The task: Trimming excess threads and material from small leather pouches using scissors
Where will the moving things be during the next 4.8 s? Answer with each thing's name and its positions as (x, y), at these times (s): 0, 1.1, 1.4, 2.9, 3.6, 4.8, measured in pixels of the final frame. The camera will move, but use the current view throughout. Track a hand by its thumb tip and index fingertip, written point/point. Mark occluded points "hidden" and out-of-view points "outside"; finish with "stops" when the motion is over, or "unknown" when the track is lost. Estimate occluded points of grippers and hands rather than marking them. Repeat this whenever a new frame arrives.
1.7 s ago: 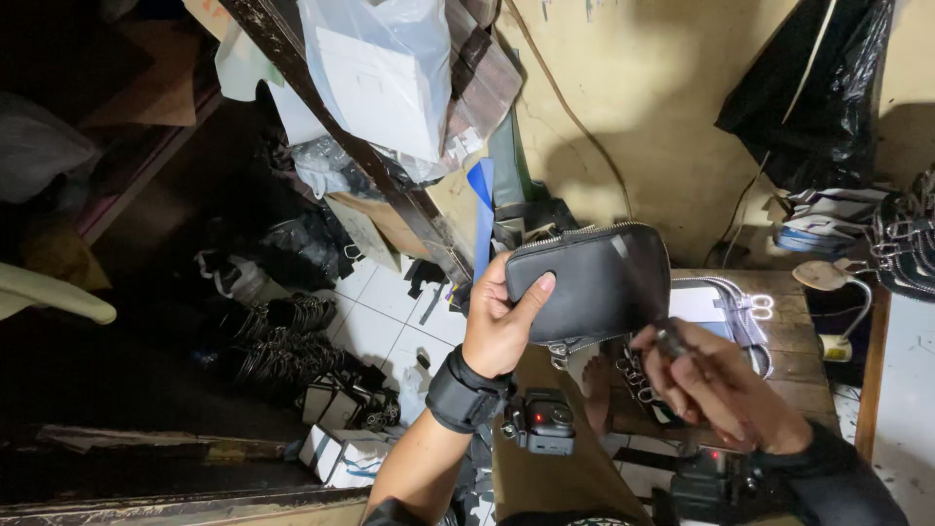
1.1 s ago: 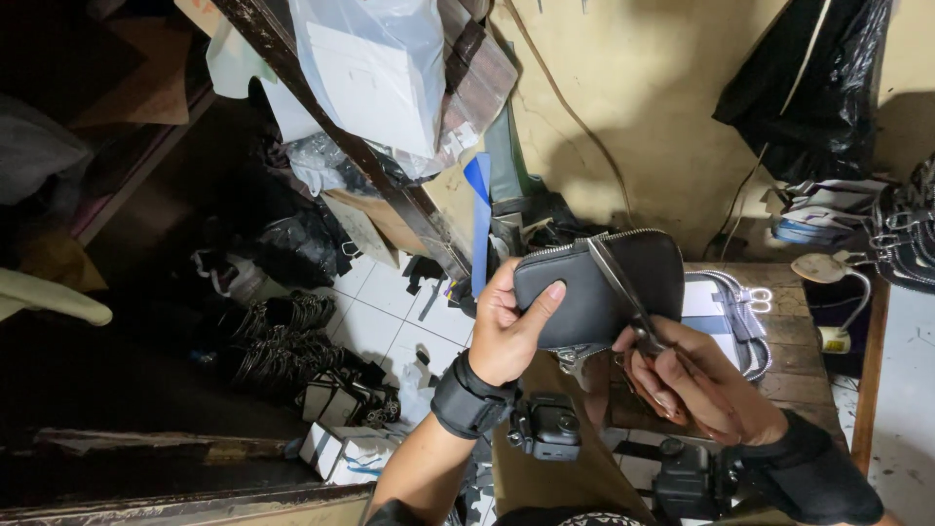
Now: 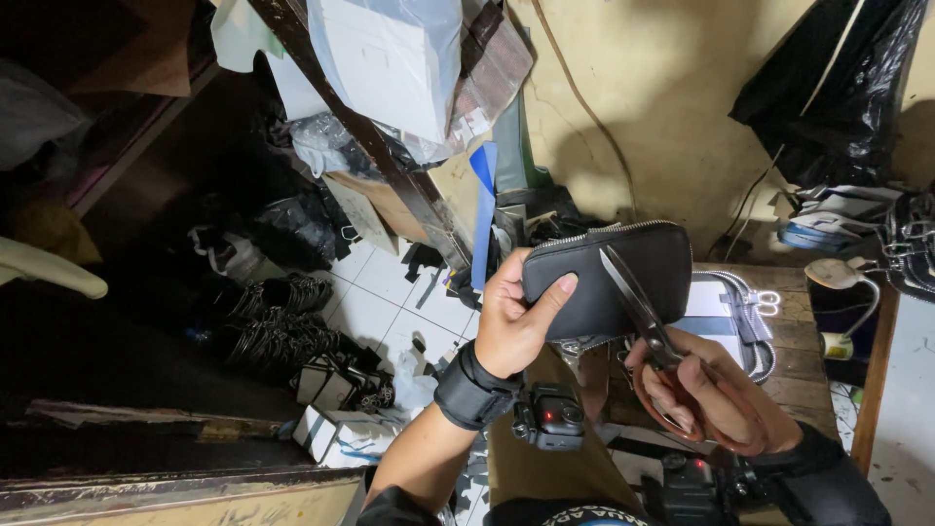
scissors with orange handles: (654, 336) (741, 295) (735, 297) outside (792, 263) (747, 298)
black zippered leather pouch with white lining: (606, 282) (610, 270) (629, 270) outside outside hidden
black zippered leather pouch with white lining: (707, 314) (707, 314) (707, 314) (677, 301) (663, 308) (593, 295)
left hand: (571, 280)/(561, 266) (562, 260)/(560, 240) (576, 258)/(572, 244) (660, 286)/(653, 260) (629, 283)/(631, 269) (551, 257)/(552, 260)
right hand: (684, 362)/(625, 368) (693, 304)/(700, 296) (686, 314)/(705, 294) outside (737, 286)/(754, 275) (699, 315)/(727, 289)

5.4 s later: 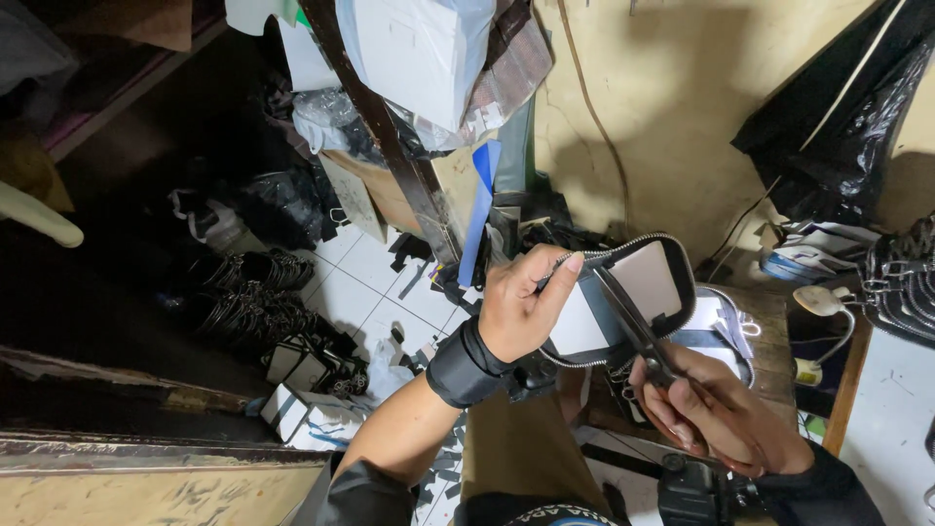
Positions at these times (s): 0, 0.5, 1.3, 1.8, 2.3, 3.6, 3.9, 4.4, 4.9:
scissors with orange handles: (654, 359) (654, 358) (645, 368) (668, 356) (663, 367) (668, 339) (662, 335) (725, 329) outside
black zippered leather pouch with white lining: (611, 301) (612, 302) (613, 308) (614, 299) (625, 281) (629, 278) (633, 283) (640, 286) (846, 392)
left hand: (576, 262)/(573, 271) (576, 265)/(572, 274) (572, 270)/(568, 280) (562, 252)/(564, 270) (565, 246)/(572, 256) (593, 271)/(588, 261) (596, 275)/(592, 264) (605, 277)/(600, 264) (754, 378)/(748, 355)
right hand: (672, 382)/(627, 391) (662, 389)/(626, 386) (631, 395)/(626, 378) (616, 395)/(659, 346) (649, 358)/(640, 331) (681, 358)/(632, 363) (676, 362)/(630, 360) (698, 344)/(700, 334) outside

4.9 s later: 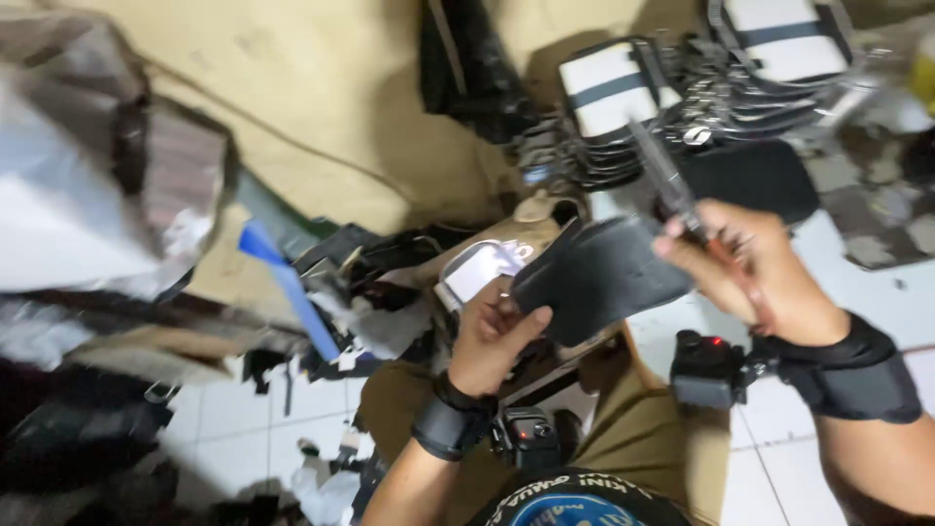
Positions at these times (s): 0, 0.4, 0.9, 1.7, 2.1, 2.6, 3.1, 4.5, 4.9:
scissors with orange handles: (692, 226) (846, 166) (727, 233) (582, 281) (581, 281) (574, 266) (480, 356) (486, 357) (486, 347)
black zippered leather pouch with white lining: (602, 278) (742, 206) (735, 188) stops
black zippered leather pouch with white lining: (482, 278) (482, 278) (517, 280) (500, 280) (493, 281) (405, 264) (349, 287) (359, 302) (363, 304)
left hand: (544, 312)/(532, 295) (680, 242)/(671, 235) (538, 272)/(526, 256) (475, 279)/(470, 273) (460, 297)/(449, 287) (401, 301)/(386, 276) (356, 334)/(322, 310) (360, 348)/(332, 326) (360, 344)/(336, 322)
right hand: (660, 249)/(672, 246) (813, 175)/(828, 190) (697, 250)/(705, 233) (565, 296)/(567, 283) (562, 287)/(583, 286) (580, 254)/(559, 262) (488, 377)/(472, 384) (489, 382)/(489, 388) (497, 374)/(482, 373)

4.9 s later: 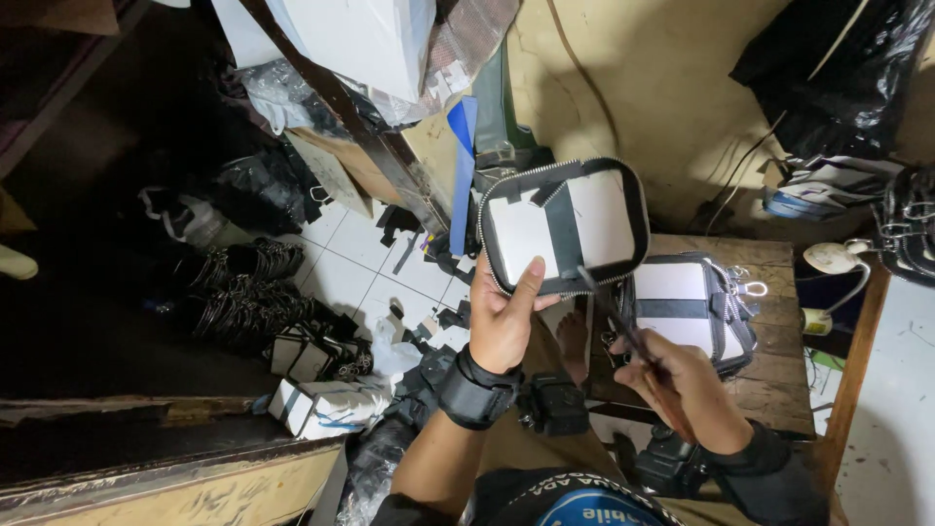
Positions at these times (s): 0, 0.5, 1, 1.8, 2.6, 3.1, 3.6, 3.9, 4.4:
scissors with orange handles: (633, 339) (743, 303) (752, 286) (646, 365) (800, 343) outside outside (863, 334) (754, 303)
black zippered leather pouch with white lining: (564, 229) (650, 296) (604, 304) (603, 313) (684, 334) outside outside outside hidden
black zippered leather pouch with white lining: (673, 307) (673, 307) (673, 307) (673, 307) (673, 307) (673, 307) (668, 297) (679, 274) (675, 236)
left hand: (537, 265)/(518, 230) (594, 294)/(581, 272) (568, 293)/(573, 275) (565, 305)/(569, 295) (643, 295)/(656, 284) (632, 294)/(617, 260) (639, 303)/(615, 245) (647, 282)/(634, 241) (580, 240)/(574, 202)
right hand: (629, 370)/(613, 359) (699, 314)/(705, 302) (720, 317)/(712, 292) (663, 389)/(613, 382) (752, 341)/(760, 325) outside outside (815, 348)/(836, 323) (711, 315)/(740, 268)

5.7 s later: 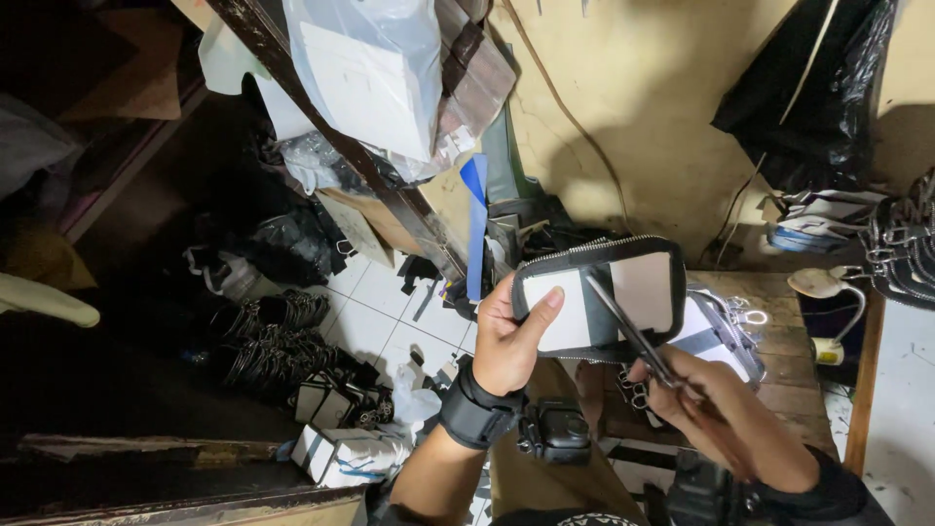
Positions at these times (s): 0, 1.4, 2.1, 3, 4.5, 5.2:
scissors with orange handles: (654, 362) (667, 342) (662, 345) (660, 349) (659, 346) (656, 354)
left hand: (556, 293)/(557, 276) (566, 298)/(564, 290) stops
right hand: (644, 390)/(633, 384) (633, 364)/(679, 341) (631, 370)/(675, 348) (630, 373)/(671, 342) (643, 371)/(670, 349) (640, 385)/(658, 370)

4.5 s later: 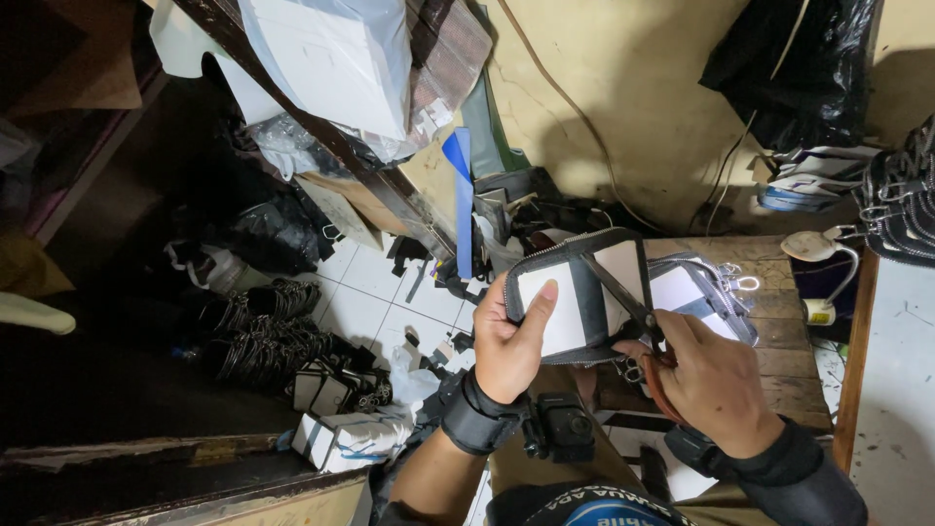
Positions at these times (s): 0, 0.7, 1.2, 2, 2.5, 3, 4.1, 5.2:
right hand: (631, 348)/(658, 325) (629, 362)/(647, 347) (632, 361)/(649, 360) (632, 354)/(655, 349) (635, 356)/(641, 344) (639, 356)/(640, 348) (630, 357)/(655, 327) (663, 344)/(667, 323)

